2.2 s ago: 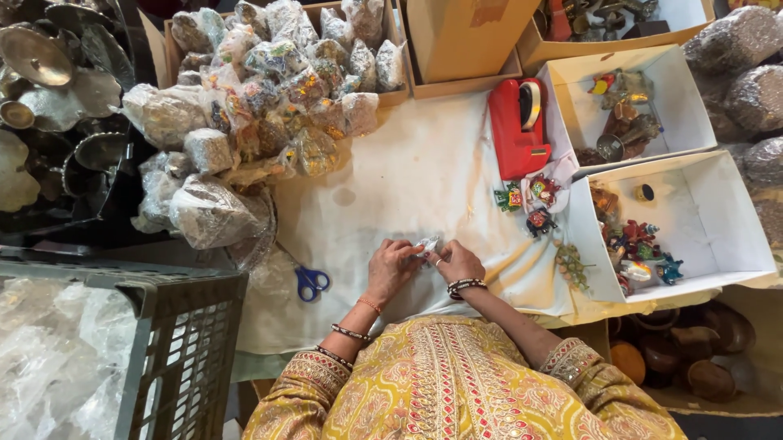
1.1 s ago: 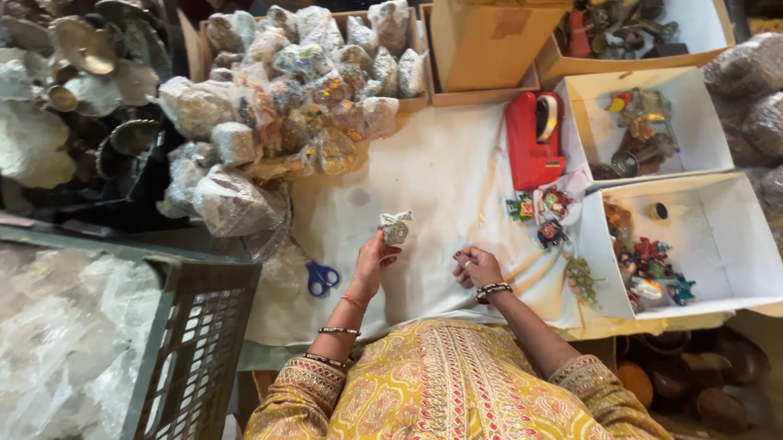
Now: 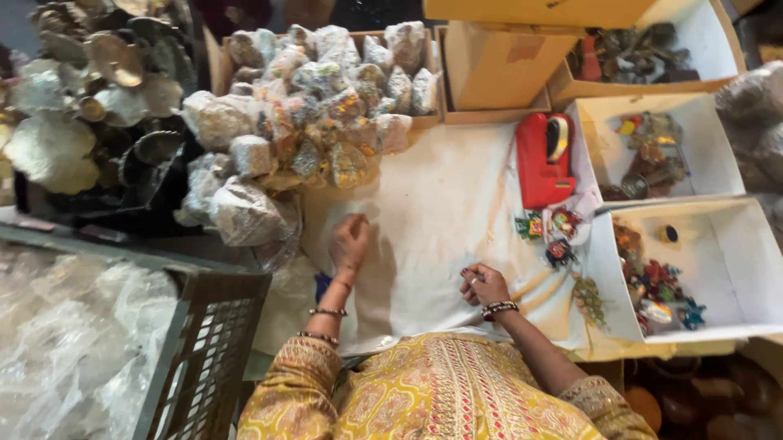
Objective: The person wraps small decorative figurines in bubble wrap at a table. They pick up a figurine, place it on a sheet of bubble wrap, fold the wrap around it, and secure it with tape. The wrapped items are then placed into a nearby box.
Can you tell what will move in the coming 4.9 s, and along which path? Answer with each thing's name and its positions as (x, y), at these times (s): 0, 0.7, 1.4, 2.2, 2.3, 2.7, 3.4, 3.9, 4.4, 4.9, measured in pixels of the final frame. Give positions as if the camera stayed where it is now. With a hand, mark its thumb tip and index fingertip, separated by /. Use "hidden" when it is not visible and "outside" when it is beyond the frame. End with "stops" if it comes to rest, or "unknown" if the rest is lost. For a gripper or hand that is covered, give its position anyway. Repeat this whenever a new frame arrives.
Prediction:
clear bubble wrap sheet: (291, 284) (291, 284) (356, 271) (435, 255) (432, 267) (431, 282) (444, 266) (441, 272) (432, 261) (436, 262)
left hand: (364, 222)/(363, 216) (406, 263)/(398, 240) (303, 295)/(303, 276) (423, 265)/(421, 240) (433, 274)/(420, 244) (422, 285)/(416, 264) (431, 275)/(430, 275) (434, 272)/(432, 264) (423, 259)/(423, 257) (399, 249)/(386, 234)
right hand: (464, 271)/(463, 276) (475, 268)/(473, 272) (476, 266)/(474, 271) (450, 266)/(442, 263) (449, 266)/(441, 270) (443, 283)/(445, 279) (462, 270)/(460, 262) (464, 266)/(458, 264) (456, 271)/(452, 266) (477, 257)/(473, 269)

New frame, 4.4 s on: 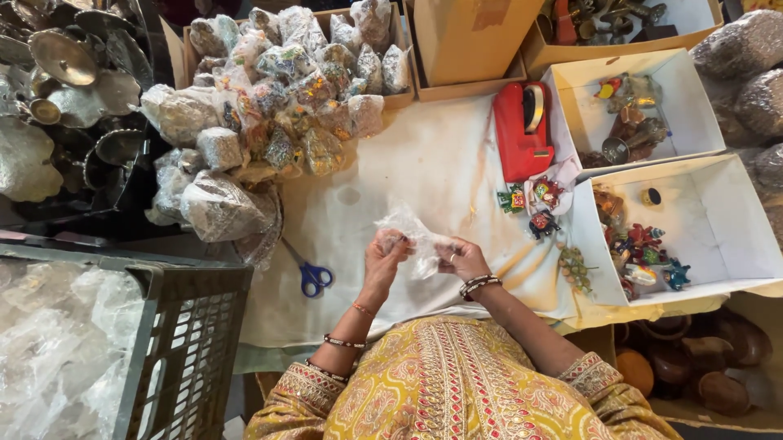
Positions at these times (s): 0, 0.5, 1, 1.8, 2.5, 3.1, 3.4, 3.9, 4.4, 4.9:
clear bubble wrap sheet: (414, 241) (417, 241) (421, 249) (414, 248) (416, 253) (411, 260) (408, 258) (395, 238) stops
left hand: (404, 239)/(404, 238) (377, 231)/(363, 217) (414, 237)/(417, 242) (398, 226)/(409, 233) (404, 233)/(403, 237) (412, 248)/(410, 250) (390, 243)/(394, 243) (414, 249)/(399, 242) (426, 252)/(427, 251) (418, 242)/(425, 249)
right hand: (439, 249)/(435, 245) (458, 234)/(455, 246) (433, 256)/(441, 252) (442, 255)/(442, 254) (439, 254)/(436, 251) (449, 241)/(446, 247) (447, 243)/(445, 247) (441, 245)/(441, 242) (448, 238)/(447, 238) (446, 242)/(446, 247)

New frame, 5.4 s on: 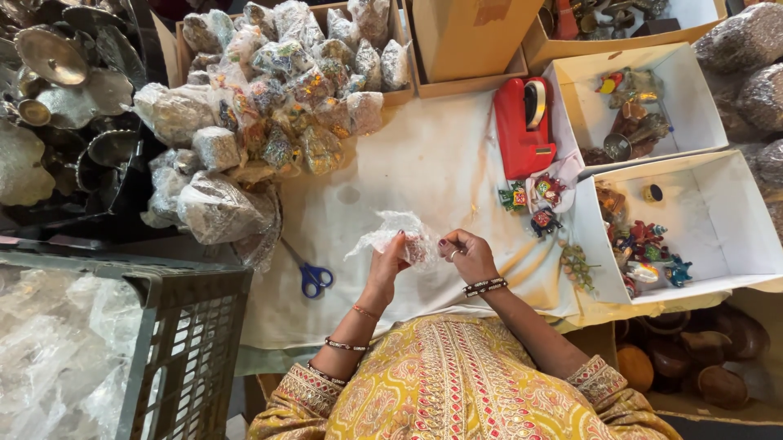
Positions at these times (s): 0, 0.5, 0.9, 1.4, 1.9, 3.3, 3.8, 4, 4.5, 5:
clear bubble wrap sheet: (394, 237) (388, 231) (391, 236) (370, 232) (402, 226) (402, 242) (388, 246) (390, 248) (408, 247) (408, 244)
left hand: (402, 234)/(413, 236) (412, 237)/(417, 243) (412, 240)/(417, 246) (384, 227)/(391, 233) (401, 242)/(408, 230) (426, 260)/(430, 256) (424, 262)/(423, 254) (425, 266)/(427, 259) (414, 256)/(420, 253) (419, 260)/(425, 260)
right hand: (442, 242)/(442, 247) (430, 247)/(430, 235) (428, 250)/(431, 245) (428, 246)/(431, 242) (444, 230)/(439, 235) (444, 231)/(442, 233) (429, 254)/(430, 247) (431, 253)/(433, 249) (437, 242)/(438, 232) (446, 239)/(449, 233)

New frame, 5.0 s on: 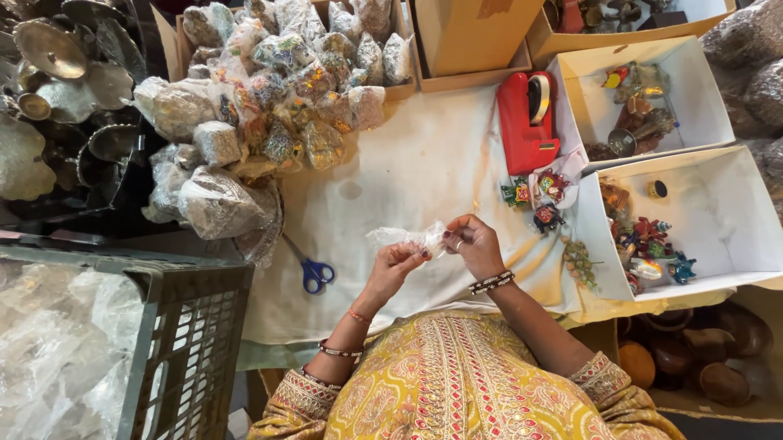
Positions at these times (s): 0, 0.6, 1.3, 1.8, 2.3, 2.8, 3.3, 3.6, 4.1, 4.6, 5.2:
clear bubble wrap sheet: (410, 240) (383, 237) (394, 228) (385, 237) (385, 235) (385, 233) (391, 234) (392, 242) (387, 234) (386, 235) (399, 254)
left hand: (421, 256)/(427, 256) (417, 248)/(417, 250) (426, 249)/(422, 247) (422, 241)/(420, 243) (418, 241)/(421, 247) (413, 236)/(419, 246) (427, 241)/(425, 254) (429, 243)/(423, 256) (422, 238)/(426, 250) (426, 245)/(426, 252) (422, 261)/(418, 246)
right hand: (448, 234)/(451, 228) (434, 249)/(434, 243) (438, 241)/(435, 241) (436, 242)/(433, 241) (436, 245)/(432, 244) (433, 246)/(431, 241) (447, 234)/(444, 237) (451, 231)/(447, 233) (436, 241)/(437, 243) (437, 241)/(434, 242) (446, 225)/(449, 228)

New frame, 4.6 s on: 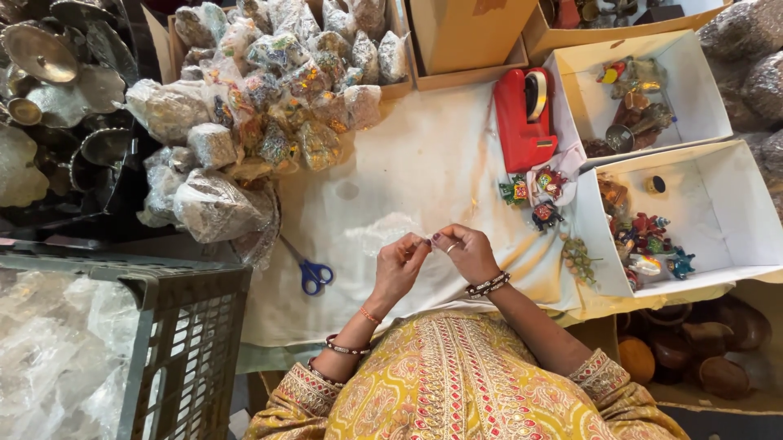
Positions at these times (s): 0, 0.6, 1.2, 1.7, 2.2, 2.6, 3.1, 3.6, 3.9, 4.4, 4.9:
clear bubble wrap sheet: (387, 233) (399, 253) (387, 230) (394, 237) (379, 220) (389, 220) (398, 231) (421, 236) (427, 224) (434, 225) (419, 218)
left hand: (426, 244)/(426, 251) (422, 260)/(418, 245) (423, 238)/(414, 249) (425, 246)/(417, 256) (378, 241)/(379, 253) (387, 237)/(386, 250) (395, 246)/(408, 235) (391, 242)/(407, 238) (416, 247)/(409, 229) (396, 229)/(399, 228) (435, 241)/(438, 234)
right hand: (437, 240)/(434, 241) (446, 224)/(449, 227) (442, 228)/(446, 229) (447, 225)/(451, 225) (520, 215)/(526, 215) (541, 265)/(542, 260) (531, 249)/(536, 256) (450, 236)/(444, 229) (454, 226)/(453, 225) (479, 215)/(478, 221) (457, 225)/(454, 220)

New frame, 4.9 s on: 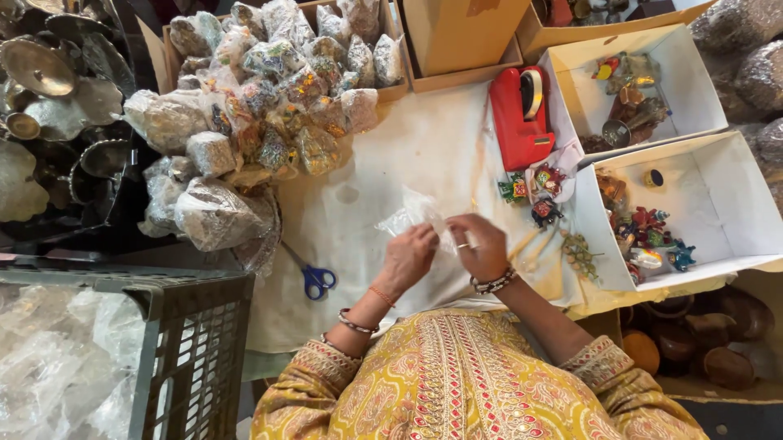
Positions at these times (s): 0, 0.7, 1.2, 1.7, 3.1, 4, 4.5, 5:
clear bubble wrap sheet: (416, 219) (420, 232) (434, 222) (420, 235) (429, 233) stops
dark blue and red painted figurine: (546, 211) (546, 211) (546, 211) (546, 211) (546, 211) (546, 211) (543, 204) (515, 204)
left hand: (433, 242)/(435, 235) (417, 267)/(414, 266) (416, 263)/(413, 236) (414, 249)/(411, 238) (399, 236)/(395, 227) (428, 260)/(419, 224) stops
right hand: (454, 225)/(451, 220) (439, 254)/(446, 228) (474, 230)/(479, 216) (428, 257)/(425, 249) (432, 261)/(431, 231) (436, 256)/(442, 221) (526, 220)/(536, 202) (526, 208)/(522, 193)

